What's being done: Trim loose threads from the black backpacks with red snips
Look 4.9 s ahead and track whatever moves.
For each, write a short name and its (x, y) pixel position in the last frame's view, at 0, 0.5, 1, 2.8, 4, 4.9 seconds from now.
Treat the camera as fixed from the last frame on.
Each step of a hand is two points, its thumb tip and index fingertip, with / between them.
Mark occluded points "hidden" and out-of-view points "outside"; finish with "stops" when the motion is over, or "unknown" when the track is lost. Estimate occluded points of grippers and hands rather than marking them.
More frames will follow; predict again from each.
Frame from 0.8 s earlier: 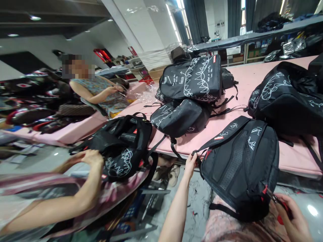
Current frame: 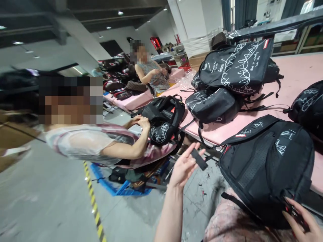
black backpack with white scribble print: (267, 168) (266, 160) (264, 164) (301, 123) outside outside
red thread snips: (293, 211) (271, 195) (295, 202) (314, 189) outside outside
left hand: (193, 158)/(193, 144) (253, 189)/(255, 164) (239, 170)/(241, 167) (276, 127)/(270, 107) outside (319, 153)/(319, 158)
right hand: (286, 216)/(288, 201) (273, 200)/(268, 188) (294, 209)/(289, 199) (312, 196)/outside outside outside

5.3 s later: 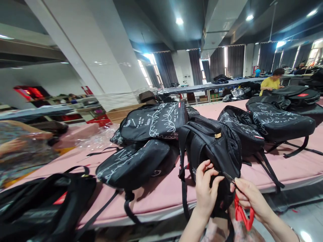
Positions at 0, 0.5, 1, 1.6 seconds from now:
black backpack with white scribble print: (213, 158) (213, 159) (213, 161) (214, 167)
red thread snips: (241, 206) (237, 209) (237, 192) (230, 159)
left hand: (218, 177)/(217, 175) (217, 176)/(220, 178) (205, 173)/(210, 176) (213, 139)/(212, 142)
right hand: (235, 180)/(231, 191) (233, 180)/(229, 191) (238, 172)/(230, 177) (225, 159)/(226, 156)

